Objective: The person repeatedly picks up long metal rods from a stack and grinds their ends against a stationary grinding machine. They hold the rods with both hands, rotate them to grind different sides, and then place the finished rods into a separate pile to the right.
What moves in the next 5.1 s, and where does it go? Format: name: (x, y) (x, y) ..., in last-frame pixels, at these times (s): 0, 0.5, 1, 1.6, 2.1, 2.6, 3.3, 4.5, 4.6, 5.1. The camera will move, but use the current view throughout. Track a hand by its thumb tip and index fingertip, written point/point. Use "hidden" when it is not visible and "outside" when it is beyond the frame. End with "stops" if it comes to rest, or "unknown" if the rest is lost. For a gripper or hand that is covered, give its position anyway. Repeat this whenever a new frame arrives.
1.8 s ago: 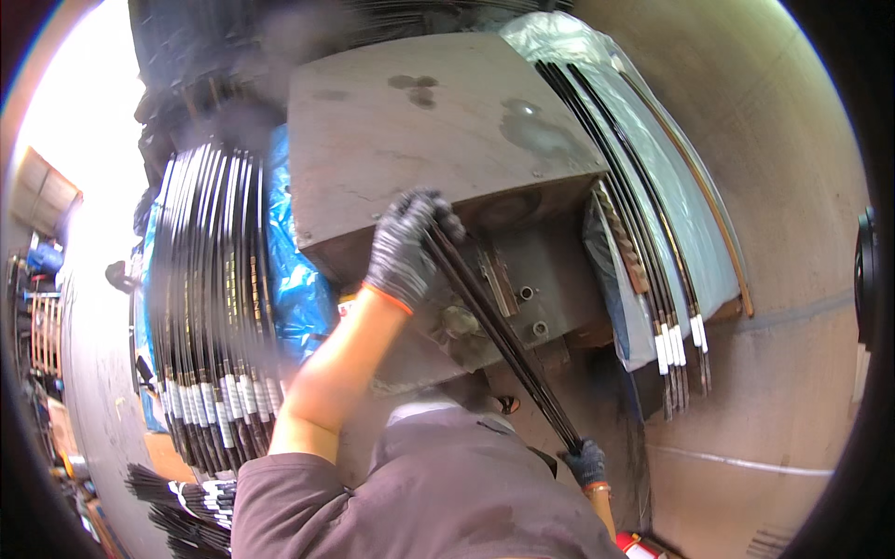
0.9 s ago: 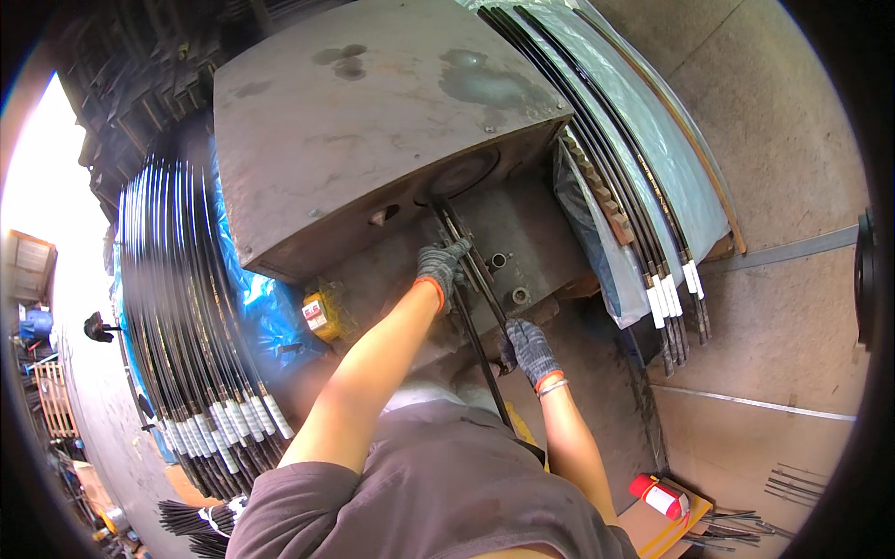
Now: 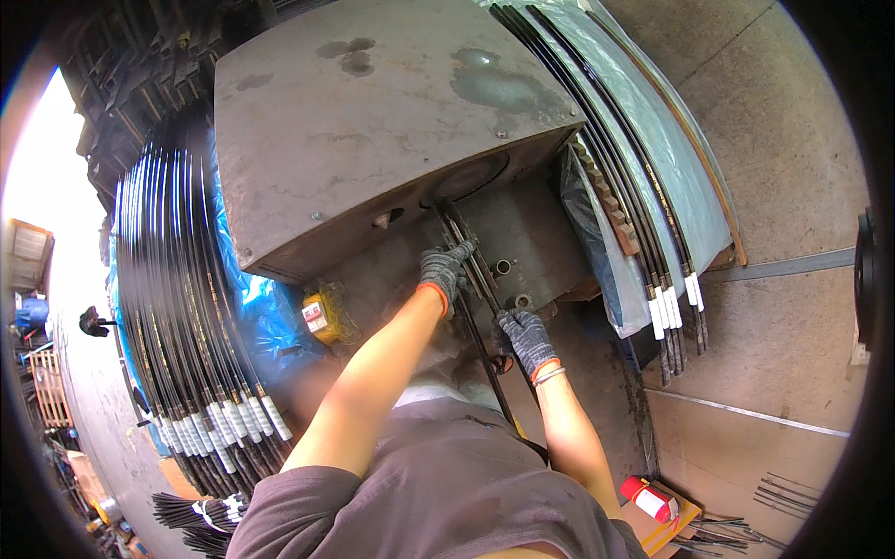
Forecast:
pair of long black metal rods: (496, 338) (496, 337) (497, 339) (498, 336) (499, 335) (499, 339) (518, 334) (514, 324) stops
right hand: (499, 318)/(496, 321) (498, 314)/(499, 311) (497, 308)/(498, 313) (497, 307)/(492, 309) (495, 310)/(497, 314) (494, 311)/(505, 303) (509, 329)/(508, 335) (499, 315)/(502, 314) stops

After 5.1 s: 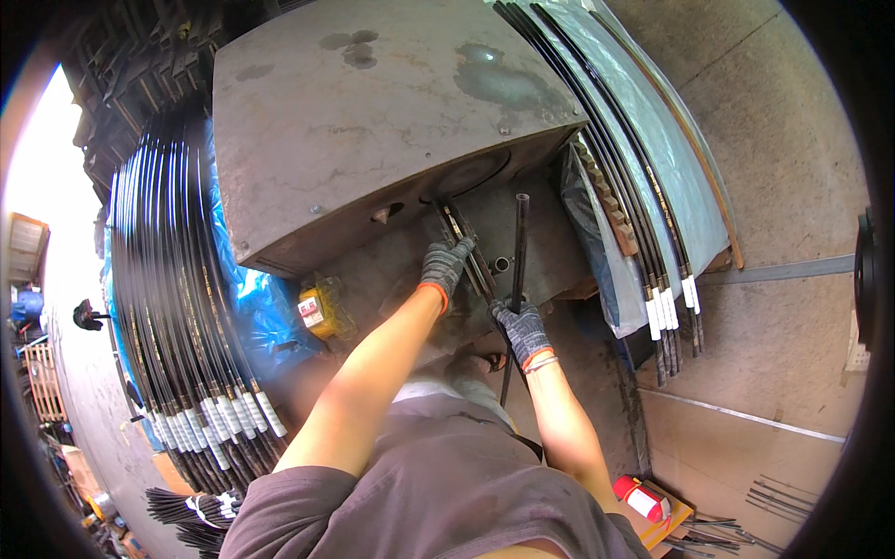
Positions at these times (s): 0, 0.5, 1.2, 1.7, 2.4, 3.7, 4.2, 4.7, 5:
pair of long black metal rods: (509, 321) (506, 319) (510, 317) (510, 319) (473, 354) (448, 349) (468, 356) stops
left hand: (470, 237)/(462, 256) (469, 238)/(452, 253) (475, 235)/(460, 253) (471, 236)/(458, 253) (424, 266)/(441, 268) (412, 258)/(429, 267) (423, 235)/(446, 250) (413, 228)/(435, 243) (411, 227)/(433, 243)
right hand: (493, 306)/(496, 310) (494, 306)/(498, 304) (496, 304)/(497, 304) (492, 305)/(501, 304) (473, 336)/(470, 335) (439, 331)/(444, 330) (461, 371)/(463, 376) (457, 362)/(461, 373) (456, 361)/(461, 370)

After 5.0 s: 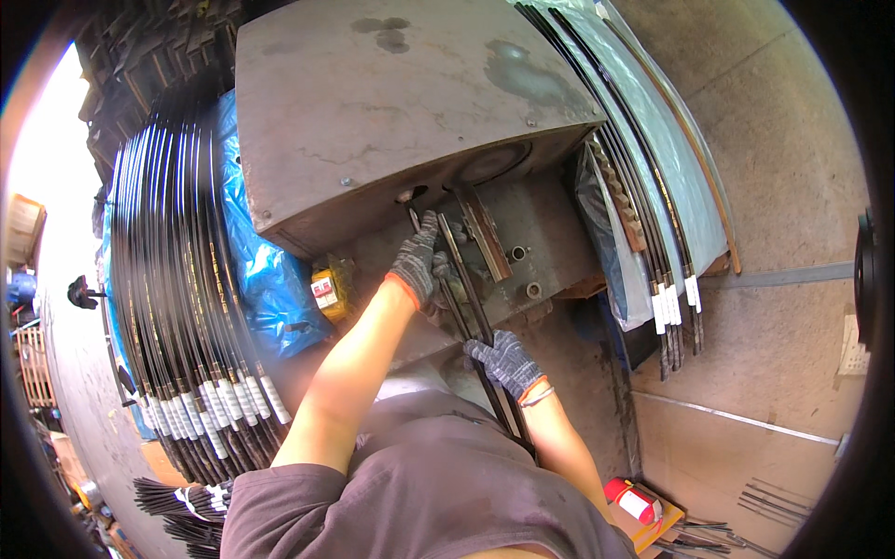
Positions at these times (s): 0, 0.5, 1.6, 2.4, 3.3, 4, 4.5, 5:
pair of long black metal rods: (480, 337) (523, 338) (523, 317) (550, 342) (555, 337) (559, 325) (541, 295) (663, 187)
left hand: (430, 211)/(451, 229) (524, 250)/(529, 262) (500, 207)/(512, 219) (511, 191)/(515, 206) (512, 190)/(519, 201) (587, 261)/(591, 264) (530, 139)/(540, 155) (583, 286)/(580, 266)
right hand: (468, 347)/(473, 358) (528, 326)/(524, 312) (532, 323)/(541, 333) (546, 347)/(543, 355) (544, 345)/(546, 342) (549, 379)/(532, 381) (566, 425)/(576, 422) (660, 333)/(680, 326)

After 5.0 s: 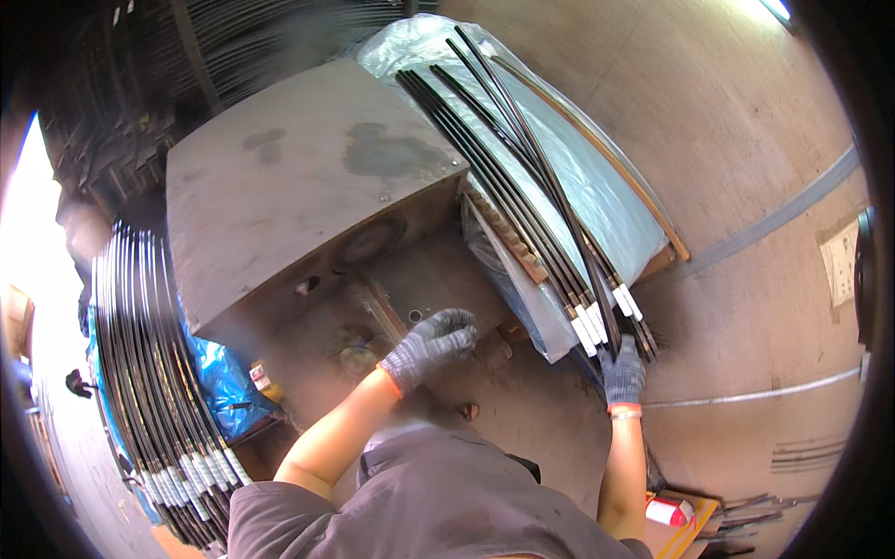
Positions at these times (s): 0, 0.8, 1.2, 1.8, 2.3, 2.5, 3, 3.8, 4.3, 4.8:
pair of long black metal rods: (562, 210) (509, 174) (536, 198) stops
pair of long black metal rods: hidden (187, 367) (182, 356) (159, 332) (275, 347) (318, 372) (403, 365) (427, 386) stops
left hand: (467, 336)/(470, 316) (208, 394)/(187, 383) (196, 387)/(178, 373) (177, 324)/(168, 306) (182, 289)/(187, 284) (176, 285)/(181, 287) (340, 285)/(351, 284) (395, 303)/(394, 312) stops
right hand: (602, 354)/(625, 341) (576, 289)/(591, 271) (561, 331)/(575, 314) (402, 366)/(408, 339) (497, 419)/(509, 411) (511, 437)/(520, 426) (454, 413)/(454, 408) (453, 399)/(456, 406) (437, 373)/(433, 383) (434, 372)/(432, 380)

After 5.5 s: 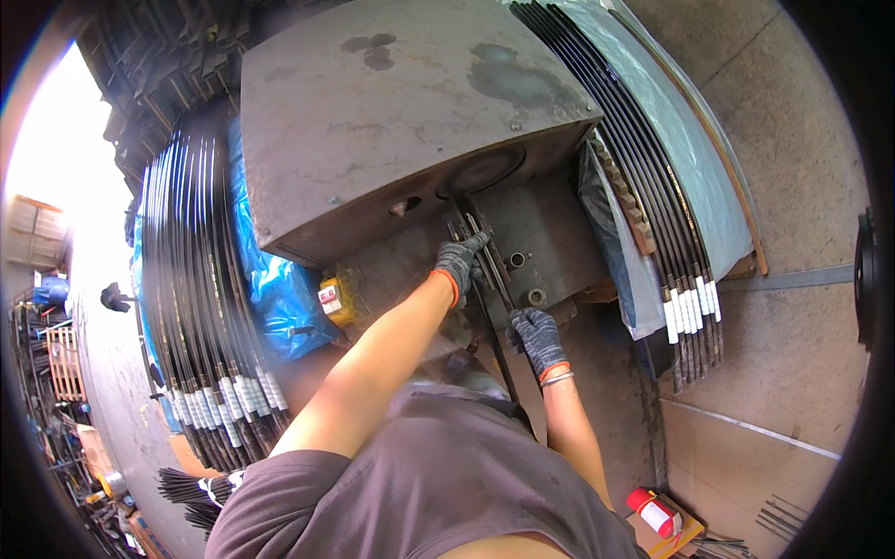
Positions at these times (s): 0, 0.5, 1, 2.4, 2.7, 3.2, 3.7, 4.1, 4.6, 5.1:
pair of long black metal rods: (506, 333) (506, 332) (508, 331) (529, 330) (529, 325) stops

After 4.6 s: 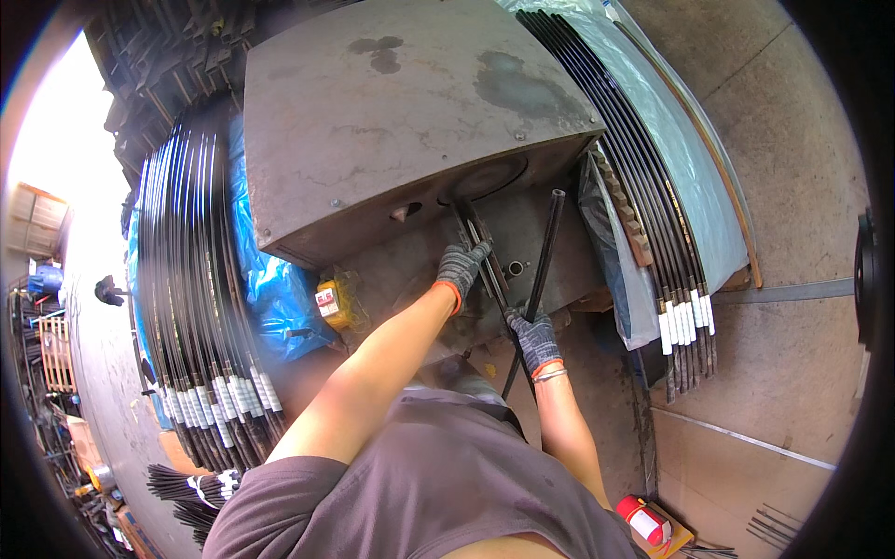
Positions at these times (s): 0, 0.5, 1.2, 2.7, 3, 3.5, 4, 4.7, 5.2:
pair of long black metal rods: (522, 328) (520, 328) (520, 326) (453, 341) (448, 338) (450, 338) (457, 347) (463, 343) (465, 344)
left hand: (486, 241)/(475, 256) (486, 241)/(476, 256) (485, 240)/(475, 255) (432, 263)/(444, 264) (428, 255)/(440, 261) (427, 250)/(436, 264) (426, 239)/(444, 255) (431, 225)/(447, 242) (432, 225)/(447, 242)
right hand: (508, 315)/(509, 316) (508, 314)/(510, 315) (505, 312)/(511, 318) (454, 357)/(451, 366) (450, 352)/(447, 361) (456, 350)/(457, 363) (464, 371)/(464, 382) stops

